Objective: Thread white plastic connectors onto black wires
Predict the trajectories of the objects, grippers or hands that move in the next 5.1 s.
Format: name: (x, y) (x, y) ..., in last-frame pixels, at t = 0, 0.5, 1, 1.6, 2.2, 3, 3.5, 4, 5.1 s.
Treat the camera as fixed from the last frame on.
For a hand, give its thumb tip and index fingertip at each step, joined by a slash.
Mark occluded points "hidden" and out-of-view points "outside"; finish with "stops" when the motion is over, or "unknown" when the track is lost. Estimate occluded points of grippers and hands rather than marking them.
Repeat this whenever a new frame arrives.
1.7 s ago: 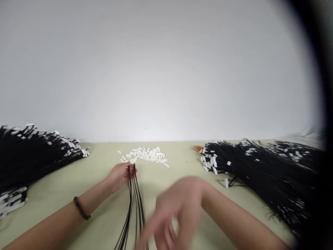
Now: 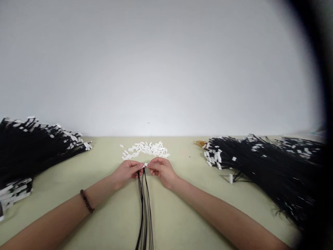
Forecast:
right hand: (150, 165)/(152, 165) (150, 166)/(150, 165) (150, 168)/(149, 166) (149, 169)/(148, 167) (143, 174)/(142, 176) (209, 159)/(203, 160) (202, 142)/(197, 137) (153, 175)/(155, 180) (155, 175)/(156, 181)

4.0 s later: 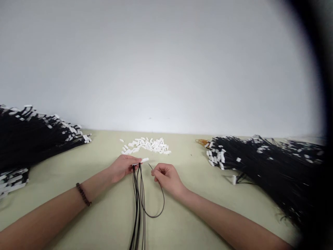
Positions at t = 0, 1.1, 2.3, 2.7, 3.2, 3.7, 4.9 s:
bundle of black wires: (139, 204) (140, 206) (140, 208) (130, 198) (133, 207) (138, 209) (132, 209)
white plastic connector: (145, 160) (147, 163) (149, 168) (144, 152) (147, 168) (151, 167) (143, 166)
left hand: (141, 160)/(142, 164) (144, 163)/(144, 169) (147, 168)/(145, 174) (140, 151)/(136, 157) (145, 166)/(140, 173) (149, 168)/(148, 175) (142, 166)/(139, 171)
right hand: (153, 172)/(154, 177) (155, 172)/(155, 178) (155, 174)/(156, 177) (161, 191)/(156, 195) (161, 165)/(158, 155) (147, 174)/(146, 182) (214, 119)/(207, 117)

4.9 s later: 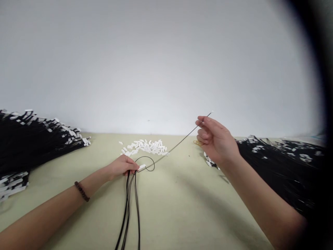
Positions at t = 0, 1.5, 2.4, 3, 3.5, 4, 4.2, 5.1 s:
bundle of black wires: (130, 208) (132, 210) (125, 202) (127, 207) (131, 208) (134, 208) stops
white plastic connector: (142, 167) (144, 169) (139, 160) (151, 174) (147, 170) (147, 167) (146, 165) (143, 160)
left hand: (140, 167)/(137, 172) (142, 169)/(139, 174) (139, 163)/(135, 167) (146, 173)/(144, 177) (145, 170)/(141, 177) (145, 168)/(143, 175) (144, 165)/(142, 172) (140, 161)/(142, 166)
right hand: (206, 121)/(200, 119) (152, 174)/(154, 180) (153, 176)/(154, 177) (167, 164)/(155, 165) (146, 184)/(148, 190) (146, 180)/(145, 185) (142, 181)/(143, 186) (148, 176)/(150, 178)

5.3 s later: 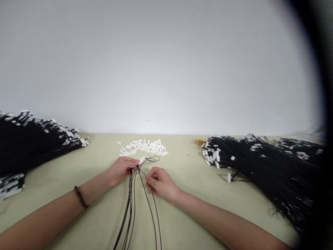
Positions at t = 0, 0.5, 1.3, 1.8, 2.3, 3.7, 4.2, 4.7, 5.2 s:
bundle of black wires: (132, 207) (132, 205) (131, 206) (131, 206) (131, 206) (131, 208) (132, 211) (131, 209) (127, 197)
white plastic connector: (142, 160) (143, 161) (143, 161) (143, 162) (143, 162) (144, 167) (146, 173) (145, 169) (136, 149)
left hand: (140, 161)/(141, 165) (140, 162)/(141, 166) (141, 162)/(141, 166) (141, 162)/(141, 167) (141, 163)/(141, 167) (141, 166)/(140, 172) (144, 172)/(140, 179) (143, 168)/(142, 174) (134, 151)/(135, 155)
right hand: (147, 176)/(149, 180) (157, 173)/(152, 177) (180, 138)/(178, 133) (154, 173)/(155, 178) (154, 173)/(154, 178) (154, 174)/(155, 180) stops

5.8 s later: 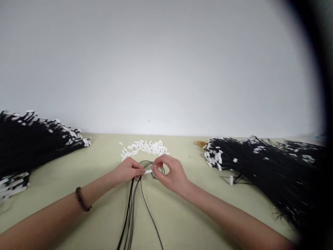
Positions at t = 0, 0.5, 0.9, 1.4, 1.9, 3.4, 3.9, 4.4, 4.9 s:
white plastic connector: (148, 172) (150, 170) (146, 166) (144, 165) (145, 165) (146, 166) (147, 167) (149, 175) (149, 176)
left hand: (146, 171)/(142, 178) (147, 172)/(146, 179) (144, 166)/(142, 172) (143, 165)/(142, 170) (143, 165)/(142, 171) (145, 166)/(141, 173) (145, 168)/(142, 174) (147, 175)/(142, 182) (147, 175)/(143, 182)
right hand: (155, 169)/(154, 167) (143, 179)/(146, 187) (148, 181)/(146, 178) (202, 129)/(196, 126) (157, 175)/(158, 180) (159, 179)/(159, 183) (159, 177)/(158, 182) (158, 184)/(156, 187) (156, 183)/(154, 187)

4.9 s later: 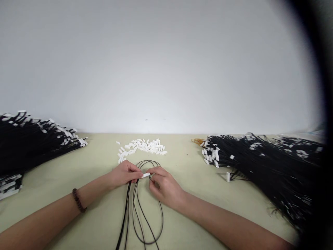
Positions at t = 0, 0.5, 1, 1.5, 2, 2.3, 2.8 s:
bundle of black wires: (133, 212) (132, 212) (132, 212) (132, 210) (121, 194) (132, 213) (132, 208)
white plastic connector: (146, 175) (146, 174) (146, 174) (145, 170) (132, 145) (148, 181) (143, 165)
left hand: (144, 174)/(140, 182) (144, 173)/(138, 181) (144, 174)/(138, 183) (143, 170)/(140, 177) (129, 146)/(127, 154) (145, 179)/(141, 186) (141, 165)/(140, 171)
right hand: (153, 182)/(151, 186) (152, 181)/(152, 185) (152, 179)/(151, 184) (152, 177)/(150, 180) (155, 179)/(150, 183) (163, 158)/(152, 157) (142, 196)/(142, 198)

